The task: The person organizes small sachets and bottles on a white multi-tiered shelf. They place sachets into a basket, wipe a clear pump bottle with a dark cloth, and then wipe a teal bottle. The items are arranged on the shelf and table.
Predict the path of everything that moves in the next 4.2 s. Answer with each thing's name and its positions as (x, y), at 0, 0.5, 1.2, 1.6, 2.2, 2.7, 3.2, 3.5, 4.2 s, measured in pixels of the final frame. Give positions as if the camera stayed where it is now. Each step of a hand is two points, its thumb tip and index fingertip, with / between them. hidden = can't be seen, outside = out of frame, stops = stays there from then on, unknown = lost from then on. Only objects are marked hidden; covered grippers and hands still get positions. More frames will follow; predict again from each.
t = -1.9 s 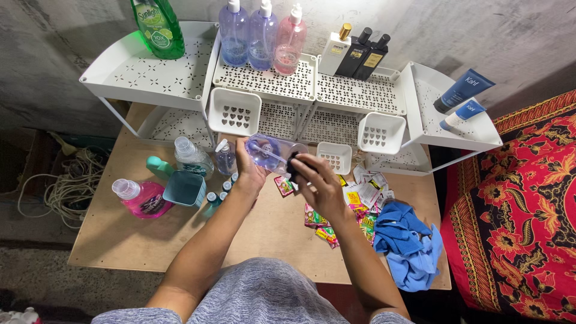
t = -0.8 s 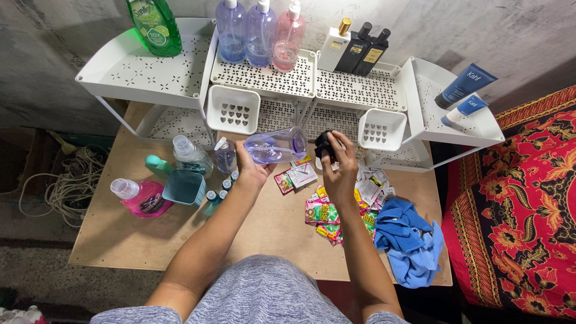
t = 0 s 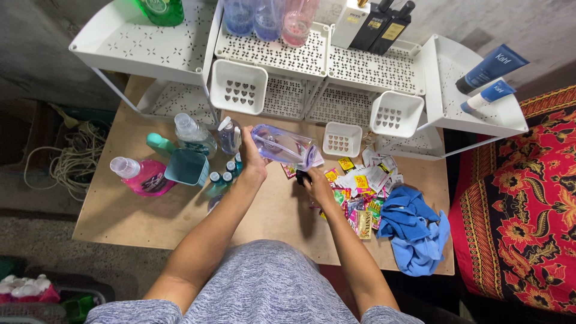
clear lavender pump bottle: (282, 147) (273, 130) (285, 59) (244, 9) (235, 13) (233, 31) stops
small pink bottle with white cap: hidden (255, 176) (255, 176) (255, 176) (255, 176) (255, 176) (257, 172) (273, 170) (293, 172)
left hand: (248, 125)/(263, 128) (248, 108)/(259, 120) (292, 77)/(251, 27) (238, 14)/(222, 3) (230, 27)/(218, 25) (230, 59)/(216, 42) (238, 146)/(227, 128) (254, 156)/(246, 140) (288, 182)/(286, 167)
right hand: (303, 179)/(303, 168) (315, 144)/(318, 126) (270, 81)/(294, 58) (243, 31)/outside (244, 37)/(252, 17) (244, 67)/(248, 44) (251, 175)/(254, 160) (268, 170)/(270, 163) (315, 165)/(309, 162)

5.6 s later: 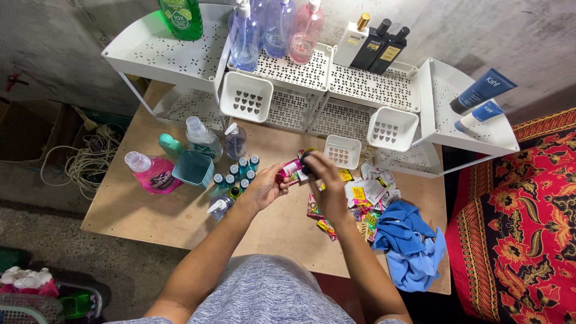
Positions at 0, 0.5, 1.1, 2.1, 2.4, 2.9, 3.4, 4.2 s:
black cloth: (308, 164) (337, 153) (335, 159) (304, 168) (331, 157) (315, 162) (299, 166) (304, 164)
left hand: (281, 163)/(288, 170) (281, 163)/(286, 172) (283, 164)/(287, 174) (290, 165)/(301, 159) (292, 172)/(297, 158) (295, 172)/(294, 159) (292, 169)/(295, 151) (289, 167)/(291, 148)
right hand: (308, 177)/(309, 161) (333, 160)/(334, 143) (329, 164)/(332, 146) (300, 178)/(297, 163) (327, 158)/(327, 144) (310, 165)/(309, 153) (298, 174)/(295, 158) (303, 170)/(300, 154)

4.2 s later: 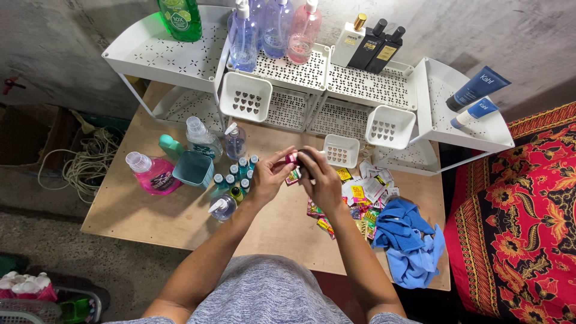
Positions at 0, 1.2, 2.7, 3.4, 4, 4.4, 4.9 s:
black cloth: (305, 163) (306, 163) (310, 152) (315, 152) (301, 163) (338, 140) (329, 151)
left hand: (291, 166)/(293, 147) (295, 165)/(297, 150) (283, 158)/(289, 153) stops
right hand: (305, 168)/(303, 152) (305, 172)/(303, 154) (308, 165)/(302, 148) (313, 163)/(308, 147) (303, 171)/(298, 157) (341, 144)/(341, 130) (329, 155)/(325, 143)

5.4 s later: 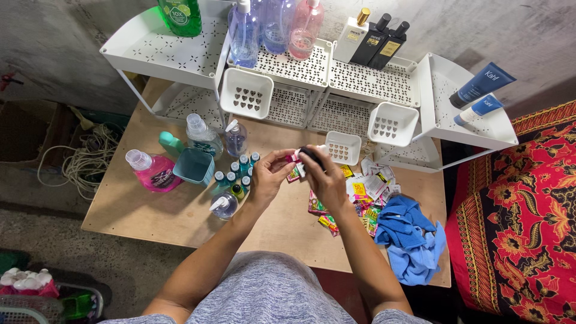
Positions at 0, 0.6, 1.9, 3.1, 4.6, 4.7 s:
black cloth: (310, 158) (306, 160) (301, 162) (314, 167) (295, 193) (295, 193)
small pink bottle with white cap: (296, 156) (294, 157) (295, 155) (290, 158) (442, 145) (471, 128)
left hand: (294, 166)/(293, 152) (292, 161)/(294, 151) (293, 167)/(278, 134) (281, 167)/(265, 143) (444, 160)/(451, 133) (466, 150)/(471, 118)
right hand: (306, 165)/(302, 152) (304, 169)/(301, 155) (302, 170)/(300, 157) (313, 171)/(316, 155) (460, 143)/(463, 138) (492, 127)/(497, 121)

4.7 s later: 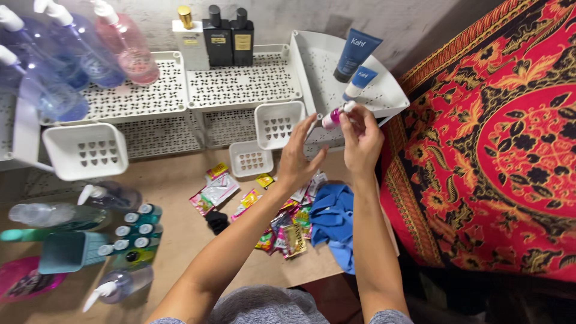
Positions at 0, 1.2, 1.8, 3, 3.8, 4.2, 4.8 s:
small pink bottle with white cap: (335, 117) (331, 98) stops
gold Pantene sachet: hidden hidden (267, 196) (271, 181) (253, 159) (249, 153) (249, 157)
left hand: (324, 150)/(313, 116) (261, 175)/(249, 159) (251, 191)/(240, 177) (260, 178)/(265, 186) (240, 162)/(232, 154) (247, 154)/(237, 145) (248, 181)/(241, 171)
right hand: (342, 117)/(347, 108) (282, 158)/(284, 152) (269, 194)/(271, 180) (280, 190)/(273, 180) (267, 162)/(267, 160) (265, 155)/(269, 150) (273, 203)/(273, 189)

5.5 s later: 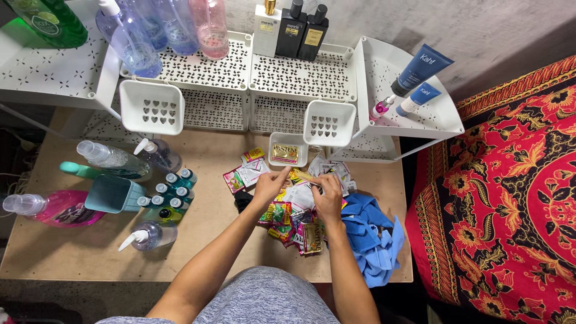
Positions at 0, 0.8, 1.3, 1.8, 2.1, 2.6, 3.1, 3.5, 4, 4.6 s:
gold Pantene sachet: (301, 176) (289, 167) (290, 153) (286, 152) (286, 152) (286, 152) (286, 152) (286, 152) (286, 152) hidden
gold Pantene sachet: hidden (296, 194) (296, 194) (296, 194) (296, 194) (296, 194) (290, 177) (288, 171) (285, 160) (286, 149)
left hand: (288, 171)/(288, 178) (276, 170)/(275, 165) (283, 159)/(273, 147) (280, 170)/(272, 155) (281, 177)/(272, 162) (278, 180)/(272, 170) (285, 174)/(289, 177) (279, 173)/(280, 173) (273, 161)/(267, 153) (282, 162)/(276, 151)
right hand: (312, 187)/(313, 181) (300, 173)/(301, 168) (300, 152)/(304, 145) (295, 182)/(298, 172) (293, 199)/(297, 184) (301, 192)/(305, 187) (293, 190)/(292, 182) (303, 175)/(304, 171) (297, 167)/(298, 164) (305, 169)/(306, 163)

